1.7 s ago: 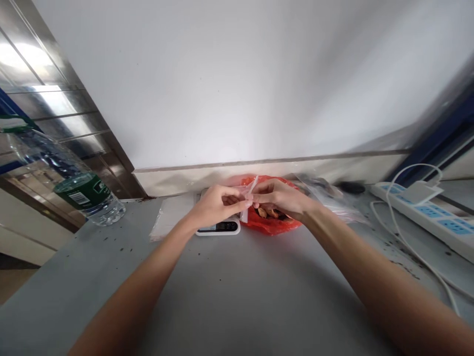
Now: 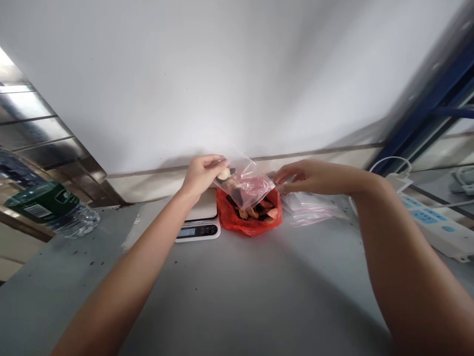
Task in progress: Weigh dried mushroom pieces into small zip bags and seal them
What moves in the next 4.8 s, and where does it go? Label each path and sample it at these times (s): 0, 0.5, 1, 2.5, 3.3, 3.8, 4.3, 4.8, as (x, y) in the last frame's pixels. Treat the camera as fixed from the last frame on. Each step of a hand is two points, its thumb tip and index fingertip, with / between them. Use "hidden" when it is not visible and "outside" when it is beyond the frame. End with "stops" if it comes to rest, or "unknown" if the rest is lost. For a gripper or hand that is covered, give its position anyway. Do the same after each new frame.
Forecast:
small clear zip bag: (245, 182) (256, 172) (243, 165) (155, 226) stops
left hand: (231, 162)/(229, 163) (252, 156)/(257, 157) (225, 150)/(223, 151) unknown
right hand: (275, 191)/(272, 192) (267, 195)/(277, 194) (256, 173)/(270, 177) (144, 222)/(146, 223) (161, 247)/(157, 246) (199, 222)/(187, 225) (235, 200)/(233, 206) (244, 199)/(244, 200)

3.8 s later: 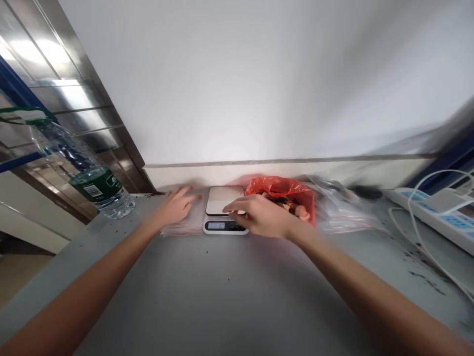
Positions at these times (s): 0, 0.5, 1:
left hand: (189, 202)/(200, 199) (198, 201)/(193, 198) (217, 187)/(219, 185)
right hand: (232, 216)/(220, 217) (269, 197)/(266, 204) (275, 198)/(273, 199)

